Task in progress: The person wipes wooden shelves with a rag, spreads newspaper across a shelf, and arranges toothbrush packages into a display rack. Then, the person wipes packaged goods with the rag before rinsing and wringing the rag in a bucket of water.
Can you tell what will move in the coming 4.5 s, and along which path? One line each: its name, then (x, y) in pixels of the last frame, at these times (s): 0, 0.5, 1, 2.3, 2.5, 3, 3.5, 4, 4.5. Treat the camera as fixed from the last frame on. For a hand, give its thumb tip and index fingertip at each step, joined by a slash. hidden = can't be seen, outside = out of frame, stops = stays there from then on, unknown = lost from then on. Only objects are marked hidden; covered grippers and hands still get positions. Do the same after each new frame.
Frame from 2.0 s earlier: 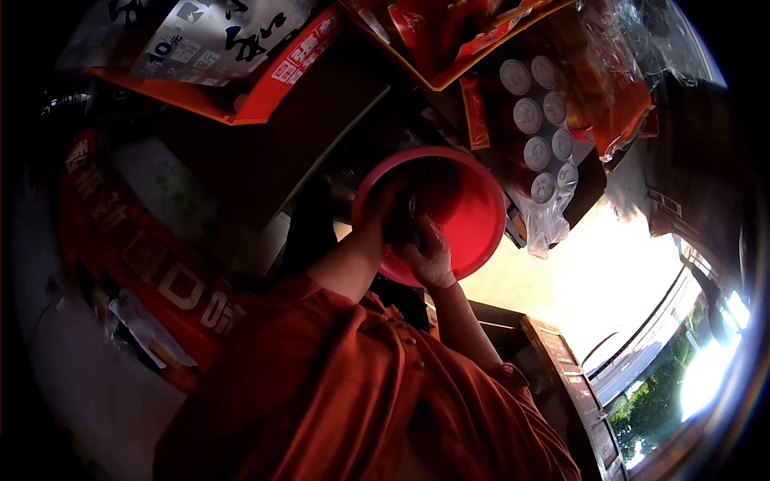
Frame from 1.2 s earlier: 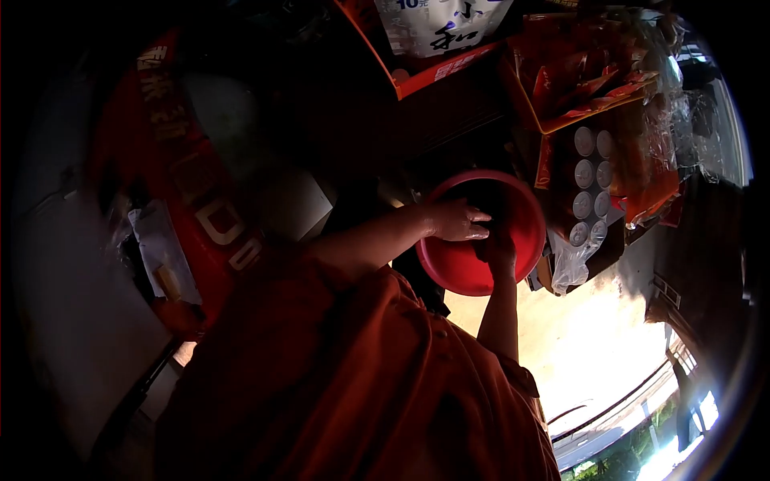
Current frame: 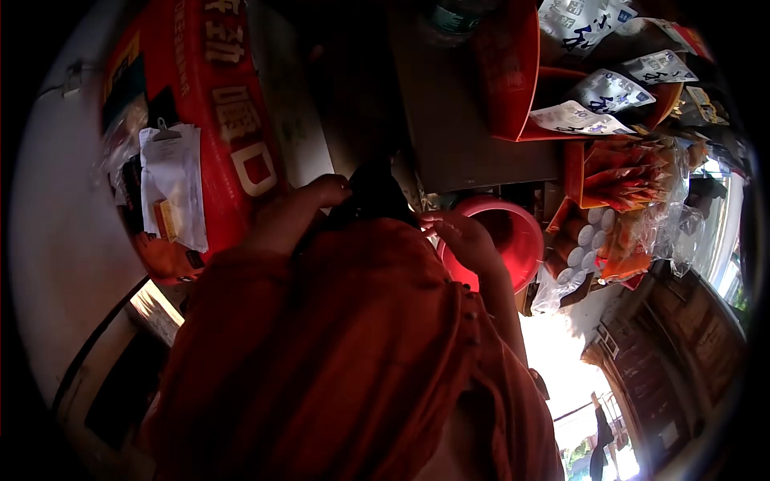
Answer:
left hand: (353, 176)/(370, 181) (358, 174)/(362, 175) (342, 180)/(342, 177) (303, 205)/(309, 213) (315, 199)/(318, 202) (334, 202)/(337, 201) (331, 201)/(343, 196) (304, 173)/(315, 184) (283, 197)/(296, 199)
right hand: (435, 232)/(422, 221) (524, 297)/(517, 278) (464, 314)/(466, 308) (444, 315)/(437, 313) (444, 328)/(438, 325) (442, 296)/(444, 288) (426, 314)/(424, 308) (425, 290)/(424, 284) (447, 304)/(446, 299)

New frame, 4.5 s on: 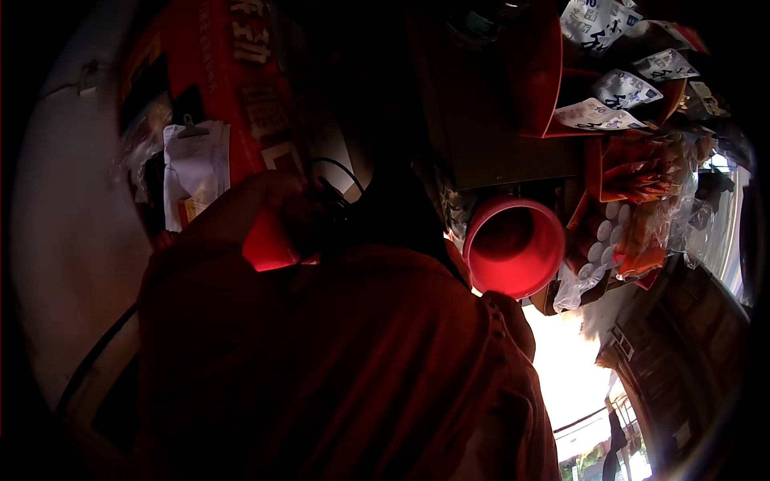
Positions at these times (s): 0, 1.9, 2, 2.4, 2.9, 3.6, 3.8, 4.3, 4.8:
gray-brown rag: hidden hidden hidden hidden hidden (520, 243) (501, 217) (503, 236) (489, 235)
left hand: (314, 194)/(326, 196) (393, 213)/(384, 208) (386, 216)/(373, 207) (361, 224)/(351, 224) (510, 234)/(508, 227) (522, 225)/(520, 239) (481, 206)/(495, 220) (514, 253)/(523, 233) (499, 238)/(500, 227)
right hand: (478, 296)/(476, 292) (487, 301)/(485, 298) (484, 295)/(483, 294) (474, 283)/(476, 281) (519, 252)/(519, 247) (517, 247)/(514, 246) (529, 236)/(521, 238) (496, 245)/(499, 235) (499, 228)/(502, 225)

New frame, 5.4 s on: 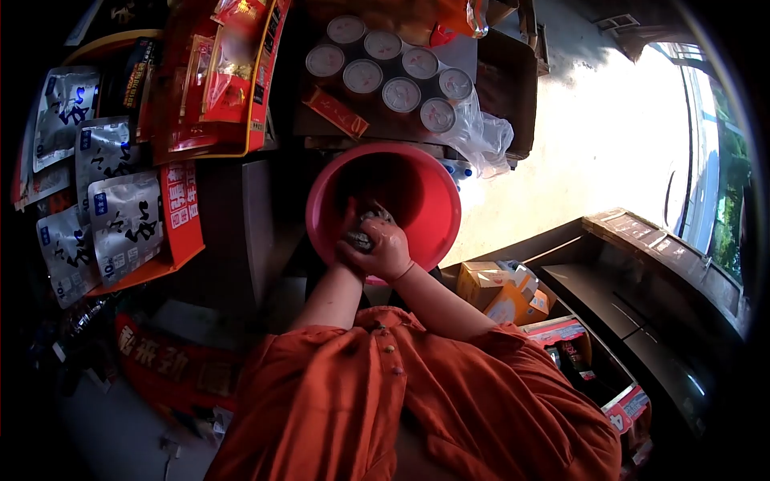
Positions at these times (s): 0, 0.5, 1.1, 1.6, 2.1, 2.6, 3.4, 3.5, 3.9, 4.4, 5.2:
gray-brown rag: (365, 231) (355, 223) (365, 222) (371, 248) (374, 218) (372, 218) (398, 229) (393, 226) (379, 224) (394, 240) (392, 252)
left hand: (350, 197)/(375, 189) (354, 226)/(345, 207) (346, 227)/(334, 215) (353, 197)/(378, 192) (349, 203)/(360, 202) (349, 200)/(371, 206) (371, 222)/(405, 220) (371, 214)/(407, 212) (390, 235)/(390, 229) (383, 229)/(410, 251) (409, 266)/(413, 268)
right hand: (346, 245)/(364, 235) (370, 220)/(371, 194) (383, 180)/(387, 168) (367, 278)/(374, 264) (379, 184)/(385, 172) (379, 222)/(372, 203) (415, 187)/(369, 186) (432, 190)/(388, 177) (369, 201)/(368, 194) (382, 199)/(358, 190) (368, 238)/(352, 232)

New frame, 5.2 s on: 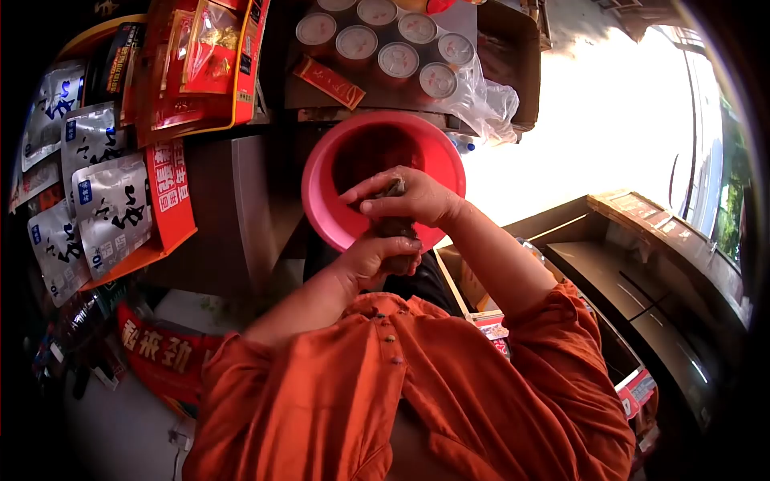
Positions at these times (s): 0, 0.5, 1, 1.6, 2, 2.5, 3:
gray-brown rag: (393, 225) (383, 197) (375, 179) (342, 290) (369, 381) (465, 414) (496, 423)
left hand: (413, 240)/(417, 242) (382, 187)/(386, 173) (393, 202)/(372, 186) (319, 313)/(337, 245) (358, 417)/(377, 413) (414, 421)/(443, 385) (459, 477)/(460, 451)
right hand: (368, 210)/(350, 204) (356, 184)/(351, 180) (380, 161)/(393, 154) (384, 321)/(387, 252) (368, 381)/(360, 340) (478, 435)/(496, 406) (509, 436)/(520, 405)

